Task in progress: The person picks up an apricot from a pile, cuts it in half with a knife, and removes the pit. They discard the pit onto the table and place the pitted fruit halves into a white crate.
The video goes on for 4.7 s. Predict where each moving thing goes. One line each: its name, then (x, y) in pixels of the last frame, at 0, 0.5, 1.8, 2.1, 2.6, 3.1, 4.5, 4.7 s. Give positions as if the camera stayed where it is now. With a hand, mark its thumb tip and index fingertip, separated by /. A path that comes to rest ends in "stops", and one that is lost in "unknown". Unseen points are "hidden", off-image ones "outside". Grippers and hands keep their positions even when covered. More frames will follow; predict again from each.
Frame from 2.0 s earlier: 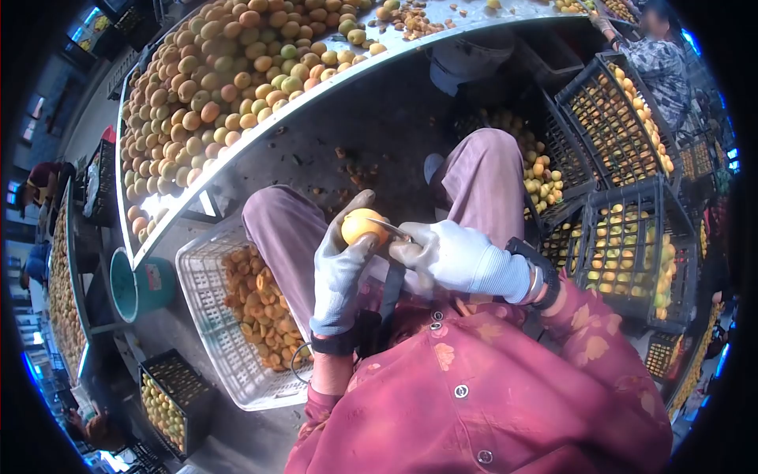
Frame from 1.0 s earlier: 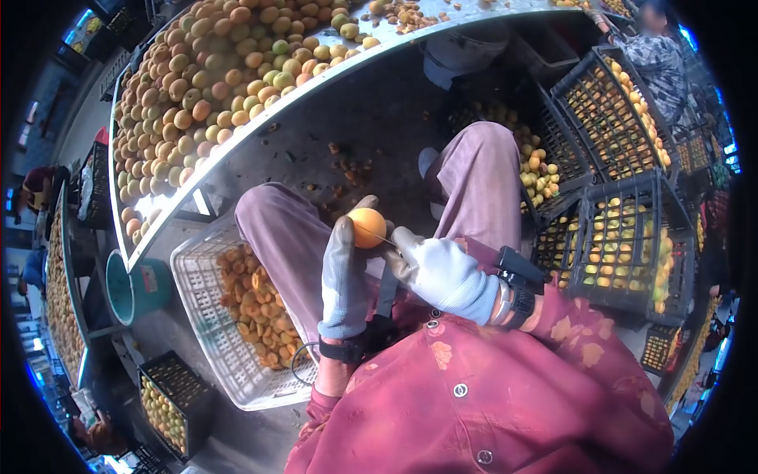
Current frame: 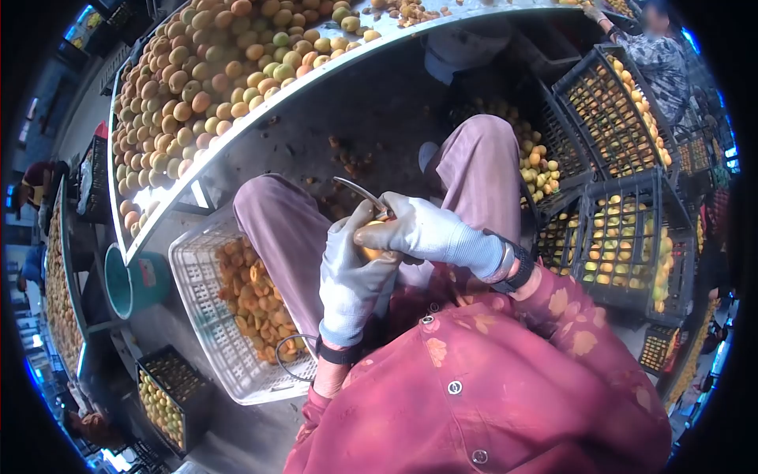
red-handled curved knife: (381, 209) (385, 214) (317, 186) (327, 234) (363, 241) (376, 214) (381, 210) (388, 208)
orange apricot: (375, 239) (372, 251) (316, 259) (310, 262) (316, 261) (324, 264) (329, 259) (330, 256)
left hand: (397, 251)/(368, 206) (394, 252)/(370, 210) (288, 245)/(320, 221) (281, 246)/(309, 231) (288, 244)/(325, 231) (299, 243)/(334, 237) (301, 239)/(337, 226) (298, 238)/(333, 225)
right hand: (358, 234)/(374, 229) (366, 226)/(353, 232) (282, 171)/(268, 162) (301, 244)/(292, 232) (338, 253)/(327, 241) (347, 219)/(346, 228) (373, 195)/(359, 210) (363, 217)/(355, 215)

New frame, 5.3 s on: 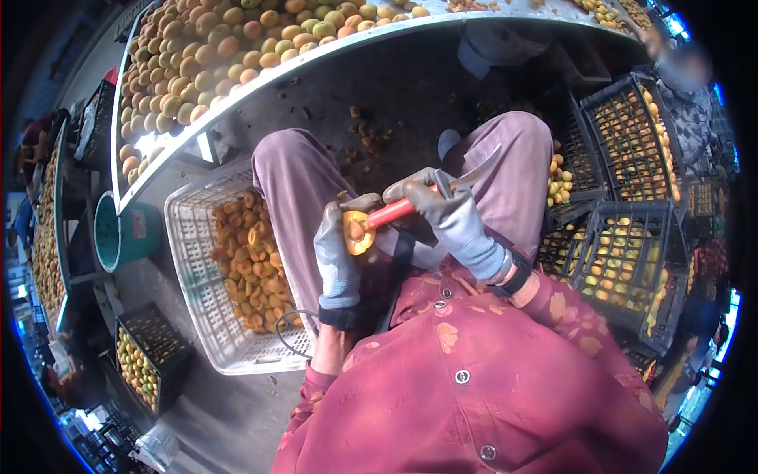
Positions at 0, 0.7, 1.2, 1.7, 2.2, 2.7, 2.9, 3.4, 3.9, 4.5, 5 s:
red-handled curved knife: (431, 193) (370, 211) (427, 145) (507, 9) (550, 112) (549, 115) (550, 114) (545, 118) (596, 182) hidden hidden
orange apricot: (358, 232) (358, 229) (305, 214) hidden hidden hidden hidden hidden hidden hidden hidden
yellow apricot: hidden hidden hidden hidden hidden hidden hidden (235, 59) (275, 120) (336, 210) (350, 209)
brown apricot pit: (356, 231) (379, 190) (398, 155) outside hidden hidden hidden hidden hidden hidden hidden
left hand: (327, 204)/(365, 201) (332, 199)/(360, 195) (273, 186)/(313, 177) (241, 254)/(238, 252) (212, 117)/(216, 114) (208, 49)/(194, 44) (215, 53)/(196, 47) (240, 66)/(225, 44) (354, 194)/(328, 151) (354, 217)/(328, 182) (366, 225)/(334, 180)
right hand: (402, 209)/(396, 197) (366, 229)/(370, 214) (396, 128)/(388, 143) outside (540, 89)/(524, 91) (540, 98)/(529, 95) (540, 98)/(529, 93) (534, 98)/(519, 96) (648, 177)/(564, 158) (690, 155)/(641, 108) (707, 129)/(665, 74)

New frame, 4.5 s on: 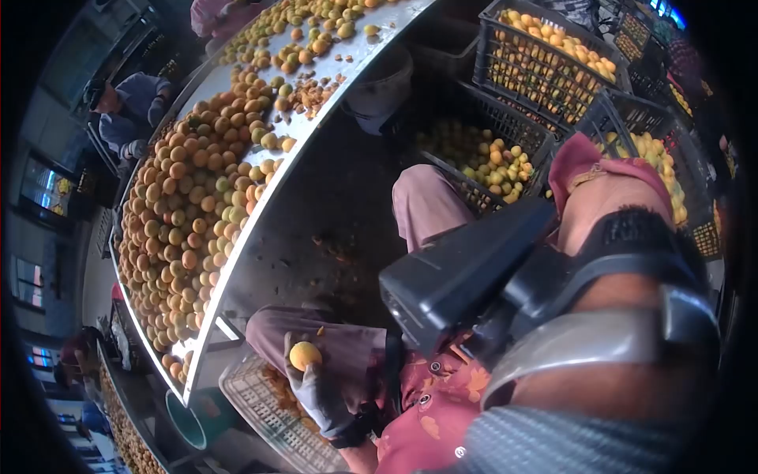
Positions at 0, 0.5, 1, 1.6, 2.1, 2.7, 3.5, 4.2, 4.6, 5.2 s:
red-handled curved knife: hidden hidden hidden hidden hidden (201, 393) (343, 323) (346, 320) (341, 326) (348, 329)
yellow apricot: (306, 357) (307, 356) (318, 354) hidden hidden hidden (317, 337) (327, 336) (324, 340) (338, 340)
left hand: (315, 358)/(293, 339) (316, 364)/(292, 339) (324, 353)/(302, 332) (373, 366)/(354, 338) (376, 349)/(359, 320) (327, 341)/(312, 314) (335, 338)/(299, 315) (341, 341)/(318, 316) (338, 346)/(311, 318) (352, 341)/(317, 315)
right hand: (367, 230)/(326, 218) (350, 167)/(305, 154) (237, 177)/(207, 147) (389, 265)/(335, 216) (344, 311)/(296, 263) (256, 379)/(207, 349) (349, 331)/(347, 325) (357, 327)/(351, 324) (345, 336)/(344, 325) (350, 337)/(352, 323)

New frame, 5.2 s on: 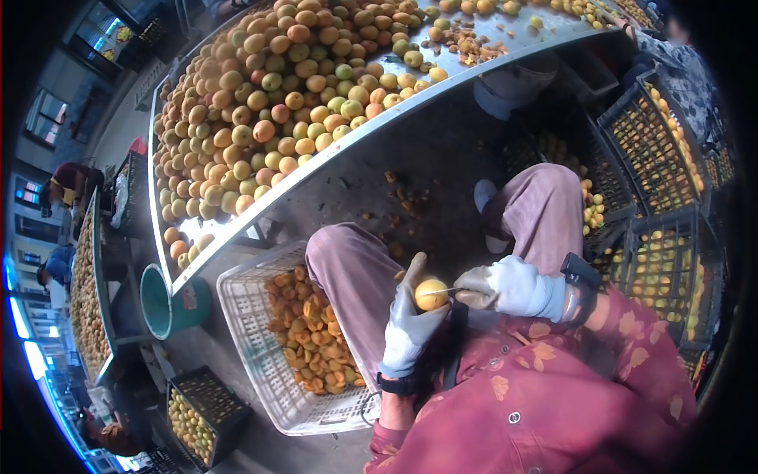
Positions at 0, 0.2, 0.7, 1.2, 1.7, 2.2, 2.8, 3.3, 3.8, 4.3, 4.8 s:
red-handled curved knife: (457, 289) (459, 292) (462, 293) (470, 299) (464, 292) (447, 300) (451, 299) (452, 297) (453, 295) (456, 292) (457, 289)
yellow apricot: (431, 295) (434, 298) (441, 300) (449, 304) (435, 291) (422, 292) (421, 290) (428, 289) (433, 289) stops
left hand: (447, 302)/(418, 259) (452, 305)/(422, 259) (454, 310)/(428, 260) (461, 315)/(437, 265) (448, 295)/(440, 267) (415, 285)/(439, 276) (411, 281)/(442, 275) (413, 276)/(443, 287) (424, 278)/(444, 276) (424, 278)/(453, 279) (429, 280)/(454, 287)
right hand: (461, 299)/(461, 284) (463, 300)/(471, 288) (468, 299)/(476, 288) (473, 303)/(480, 296) (463, 299)/(473, 290) (443, 310)/(454, 301) (452, 314)/(461, 305) (454, 308)/(462, 299) (455, 307)/(465, 299) (456, 303)/(463, 291) (456, 301)/(462, 288)

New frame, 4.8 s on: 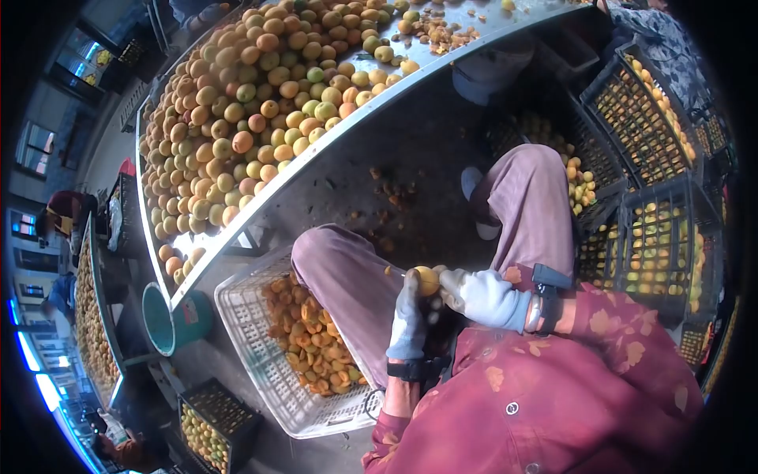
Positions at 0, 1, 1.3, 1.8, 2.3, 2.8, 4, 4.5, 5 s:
red-handled curved knife: (443, 280) hidden hidden (437, 221) (394, 222) (444, 271) (452, 274) (457, 274) (469, 263)
yellow apricot: (424, 281) (430, 292) (433, 297) (409, 295) (408, 285) (410, 286) (410, 279) stops
apricot half: hidden hidden (437, 274) (409, 212) hidden hidden hidden hidden hidden
left hand: (413, 273)/(440, 278) (449, 287)/(426, 285) (454, 293)/(427, 283) (430, 292)/(398, 270) (424, 283)/(398, 261) (425, 287)/(405, 259) (395, 276)/(410, 257) (396, 278)/(405, 260) (401, 276)/(406, 258)
right hand: (443, 292)/(448, 279) (441, 305)/(413, 282) (450, 300)/(419, 282) (419, 245)/(385, 224) (364, 245)/(349, 221) (432, 264)/(412, 256) (439, 285)/(432, 272) (439, 286)/(433, 272) (450, 263)/(441, 260)

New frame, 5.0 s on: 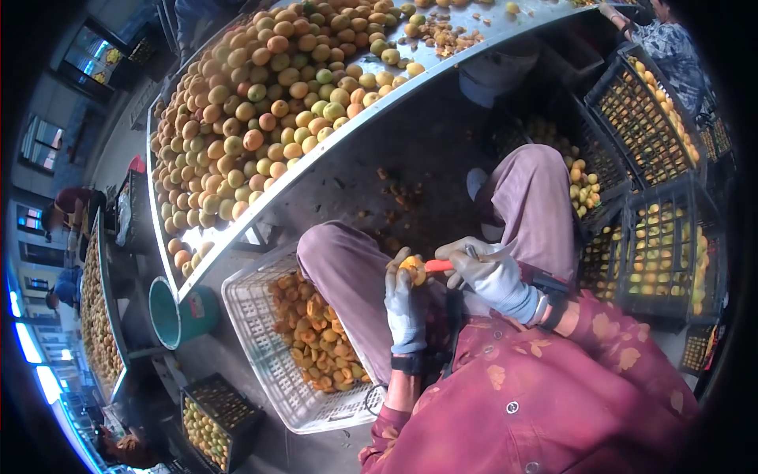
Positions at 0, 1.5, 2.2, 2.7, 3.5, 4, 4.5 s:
red-handled curved knife: (469, 257) (469, 282) (460, 279) (481, 248) (483, 267) (489, 248) (483, 241)
yellow apricot: (412, 270) (420, 273) (422, 271) (419, 275) (427, 289) (434, 295) (436, 296)
left hand: (404, 270)/(409, 253) (400, 269)/(419, 253) (406, 266)/(418, 253) (402, 267)/(415, 255) (404, 271)/(427, 266) (415, 272)/(435, 270) (414, 273)/(436, 273)
right hand: (451, 257)/(443, 254) (470, 273)/(447, 261) (453, 279)/(448, 263) (469, 246)/(458, 246) (472, 276)/(453, 270) (472, 251)/(463, 259) (469, 238)/(460, 254)

